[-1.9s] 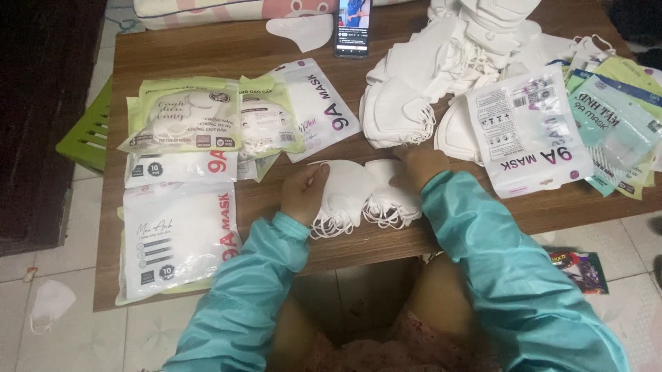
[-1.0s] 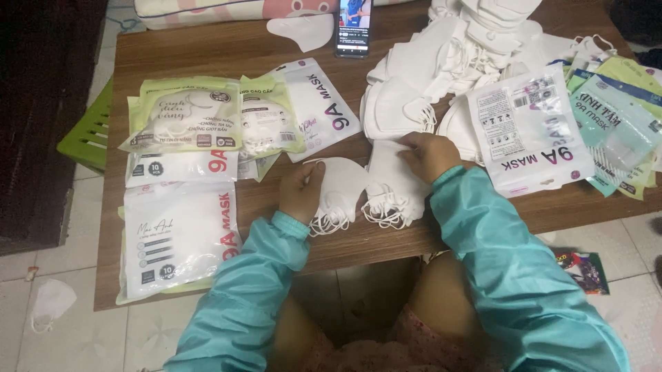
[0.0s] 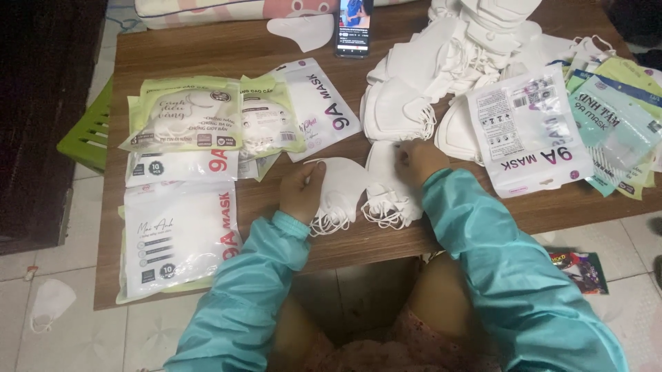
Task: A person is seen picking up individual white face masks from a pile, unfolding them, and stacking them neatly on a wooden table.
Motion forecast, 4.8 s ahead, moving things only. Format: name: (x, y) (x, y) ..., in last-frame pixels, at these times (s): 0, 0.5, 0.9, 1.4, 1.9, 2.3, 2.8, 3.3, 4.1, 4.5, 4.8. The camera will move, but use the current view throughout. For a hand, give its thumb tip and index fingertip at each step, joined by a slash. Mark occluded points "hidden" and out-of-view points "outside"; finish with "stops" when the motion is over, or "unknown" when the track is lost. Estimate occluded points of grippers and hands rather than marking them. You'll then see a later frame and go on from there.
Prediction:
stack of white face masks: (337, 192) (338, 192) (337, 191) (332, 187) (337, 200) (341, 196) (342, 196) (341, 194) (345, 209) (342, 197) (344, 197)
white face mask: (390, 174) (390, 173) (389, 173) (385, 164) (353, 191) (349, 187) (348, 187) (346, 186) hidden hidden hidden
white face mask: hidden hidden hidden hidden hidden (394, 181) (395, 174) (393, 145) (357, 198) (350, 189) (352, 189)
left hand: (320, 164)/(328, 168) (319, 163)/(329, 169) (319, 164)/(328, 170) (315, 159)/(317, 161) (338, 165)/(339, 168) (325, 165)/(331, 165) (325, 164)/(331, 167) (316, 164)/(314, 147) (346, 176)/(341, 177) (324, 169)/(324, 169) (323, 167)/(326, 168)
right hand: (402, 164)/(401, 158) (400, 167)/(400, 147) (401, 166)/(399, 155) (399, 138)/(398, 130) (354, 177)/(352, 173) (377, 167)/(387, 162) (398, 167)/(404, 149) (410, 127)/(415, 118) (360, 175)/(360, 171) (394, 184)/(401, 163) (395, 182)/(401, 170)

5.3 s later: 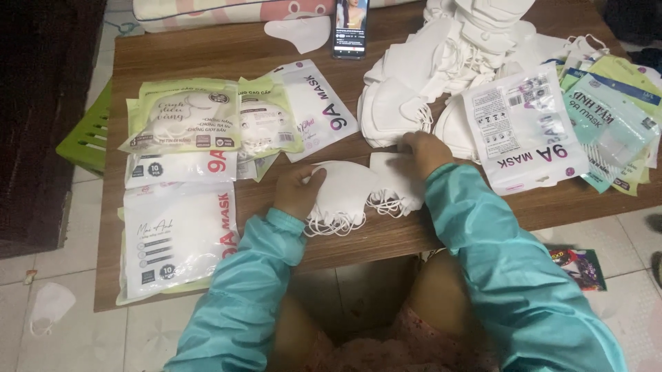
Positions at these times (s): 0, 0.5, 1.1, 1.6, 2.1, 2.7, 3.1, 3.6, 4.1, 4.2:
white face mask: (395, 176) (394, 178) (392, 155) (365, 189) (358, 196) (356, 192) (355, 192) (349, 176) (339, 178) hidden
white face mask: hidden hidden hidden hidden hidden (396, 177) (396, 176) (401, 155) (388, 170) (376, 181)
left hand: (322, 169)/(327, 169) (323, 170)/(326, 172) (326, 169)/(324, 172) (329, 169)/(332, 171) (335, 172)/(339, 176) (333, 172)/(336, 175) (332, 172)/(334, 175) (321, 159)/(322, 162) (325, 162)/(329, 161) (326, 159)/(332, 157)
right hand: (397, 163)/(401, 149) (399, 175)/(400, 161) (394, 138)/(396, 135) (365, 173)/(366, 168) (356, 183)/(357, 177) (399, 175)/(402, 155) (400, 175)/(404, 154) (414, 129)/(417, 126) (394, 142)/(396, 134) (378, 156)/(379, 146)

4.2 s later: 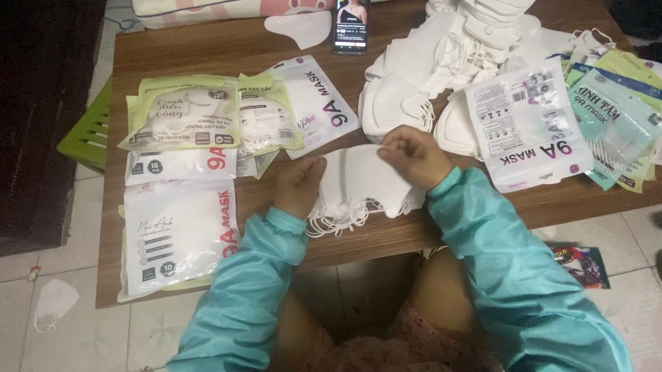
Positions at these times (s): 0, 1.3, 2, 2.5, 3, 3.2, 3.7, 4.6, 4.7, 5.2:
white face mask: (376, 179) (353, 181) (349, 181) (348, 180) (344, 179) (338, 178) hidden hidden hidden hidden
white face mask: hidden (398, 177) (398, 177) (396, 174) (400, 149) (391, 164) (352, 186) (342, 177) (341, 175) hidden
white face mask: hidden hidden hidden hidden hidden hidden (399, 184) (399, 154) (397, 148) (367, 183)
left hand: (325, 157)/(331, 155) (340, 178)/(347, 168) (339, 176)/(344, 168) (338, 176)/(343, 169) (336, 169)/(335, 166) (334, 160)/(332, 166) (337, 168)/(338, 170) (326, 160)/(326, 162) (321, 157)/(317, 160) (339, 163)/(344, 167)
right hand: (379, 153)/(379, 143) (391, 160)/(394, 148) (404, 162)/(404, 146) (409, 157)/(409, 152) (418, 120)/(417, 117) (404, 133)/(401, 127) (380, 151)/(376, 143) (402, 143)/(407, 135) (409, 133)/(412, 127) (371, 169)/(372, 163)

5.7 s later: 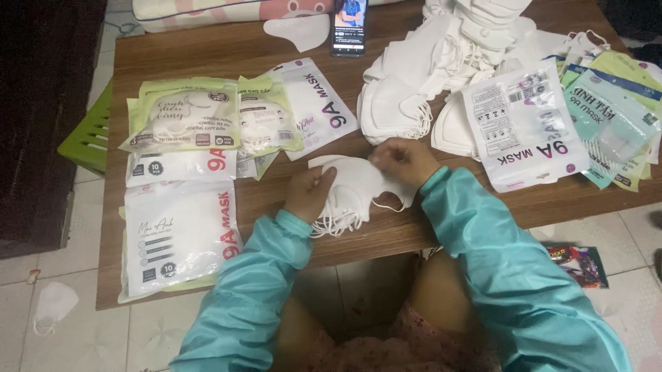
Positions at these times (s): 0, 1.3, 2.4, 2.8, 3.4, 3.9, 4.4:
stack of white face masks: (342, 194) (335, 194) (314, 163) (331, 178) (339, 184) (337, 181) (332, 186)
white face mask: (398, 186) (375, 177) (316, 155) (335, 171) (344, 177) (341, 174) hidden
bunch of white face masks: hidden hidden (348, 193) (397, 183) (404, 191) stops
white face mask: hidden hidden hidden hidden (398, 174) (402, 166) (372, 174)
left hand: (333, 168)/(336, 171) (329, 162)/(331, 165) (289, 151)/(294, 148) (315, 159)/(318, 157) (322, 160)/(325, 163) (320, 158)/(325, 160) (323, 165)/(313, 137)
right hand: (369, 164)/(369, 158) (382, 156)/(382, 145) (351, 199)/(363, 195) (396, 172)/(397, 151) (398, 175)/(400, 144) (410, 135)/(408, 133) (383, 147)/(378, 144)

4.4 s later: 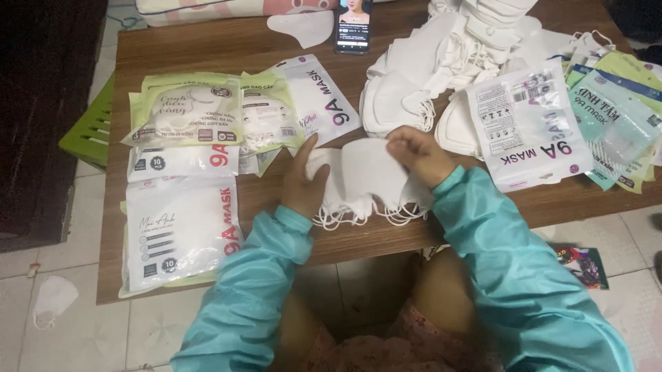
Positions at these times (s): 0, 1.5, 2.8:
stack of white face masks: (333, 186) (350, 195) (347, 195)
white face mask: (373, 174) (357, 187) hidden
white face mask: hidden (401, 171) (361, 183)
left hand: (324, 165)/(315, 136) (333, 170)/(340, 167) (326, 163)/(333, 157)
right hand: (386, 147)/(381, 144) (396, 183)/(400, 142) (366, 162)/(367, 162)

